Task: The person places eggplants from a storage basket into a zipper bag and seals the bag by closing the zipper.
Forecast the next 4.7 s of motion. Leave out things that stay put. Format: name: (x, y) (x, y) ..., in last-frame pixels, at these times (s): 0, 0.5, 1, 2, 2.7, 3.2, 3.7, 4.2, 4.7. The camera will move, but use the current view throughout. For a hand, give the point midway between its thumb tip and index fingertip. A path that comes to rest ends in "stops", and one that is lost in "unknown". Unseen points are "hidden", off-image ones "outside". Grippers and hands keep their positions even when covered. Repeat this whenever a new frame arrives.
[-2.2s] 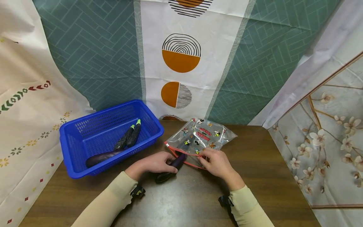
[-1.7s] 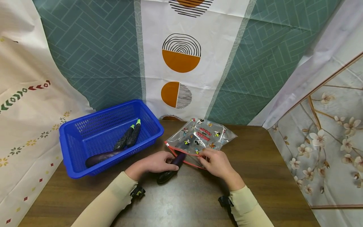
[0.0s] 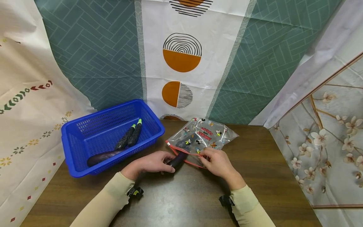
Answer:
long purple eggplant: (180, 158) (181, 156) (183, 154) (186, 151) (190, 147) (191, 144) stops
left hand: (174, 168) (172, 168) (176, 163) (178, 163) (179, 162) (179, 160) (178, 158) (174, 160) (171, 155)

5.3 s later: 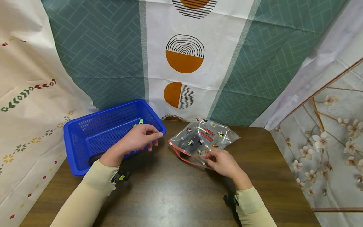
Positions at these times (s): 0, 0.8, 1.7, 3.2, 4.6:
dark eggplant with green stem: (127, 138) (127, 138) (127, 138) (129, 131) (141, 119)
left hand: (158, 138) (137, 124) (130, 132) (128, 131) (141, 118)

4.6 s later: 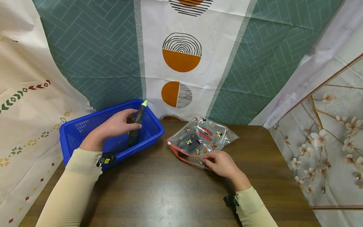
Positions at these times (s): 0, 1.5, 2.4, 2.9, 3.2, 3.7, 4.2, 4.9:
dark eggplant with green stem: (137, 120) (164, 139) (174, 157) (174, 163) (174, 166) (174, 169) (175, 169) (177, 167)
left hand: (138, 119) (163, 140) (173, 157) (173, 165) (173, 168) (173, 171) (176, 169) (177, 168)

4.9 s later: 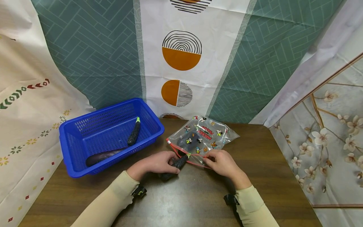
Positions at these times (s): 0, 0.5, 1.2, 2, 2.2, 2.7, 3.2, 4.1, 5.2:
dark eggplant with green stem: (177, 166) (178, 166) (180, 164) (184, 161) (185, 160) (187, 158) (188, 157) (188, 157) (193, 153)
left hand: (177, 167) (179, 166) (181, 164) (183, 163) (182, 163) (179, 165) (180, 166) (181, 163) (184, 162)

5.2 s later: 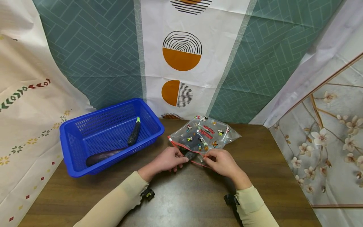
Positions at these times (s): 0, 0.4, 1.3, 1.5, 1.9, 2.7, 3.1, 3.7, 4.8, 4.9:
dark eggplant with green stem: (193, 153) (195, 151) (198, 148) stops
left hand: (184, 162) (185, 161) (187, 160) (186, 160) (186, 161) (172, 141) (159, 123) (143, 113) (133, 126) (133, 127)

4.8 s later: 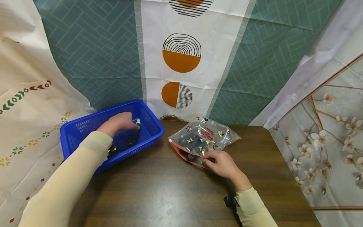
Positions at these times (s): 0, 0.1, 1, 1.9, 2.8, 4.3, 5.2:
dark eggplant with green stem: (134, 134) (134, 134) (136, 133) (134, 130) (136, 120) (153, 119) (167, 134)
left hand: (133, 127) (133, 129) (134, 136) (132, 134) (135, 121) (153, 119) (167, 135)

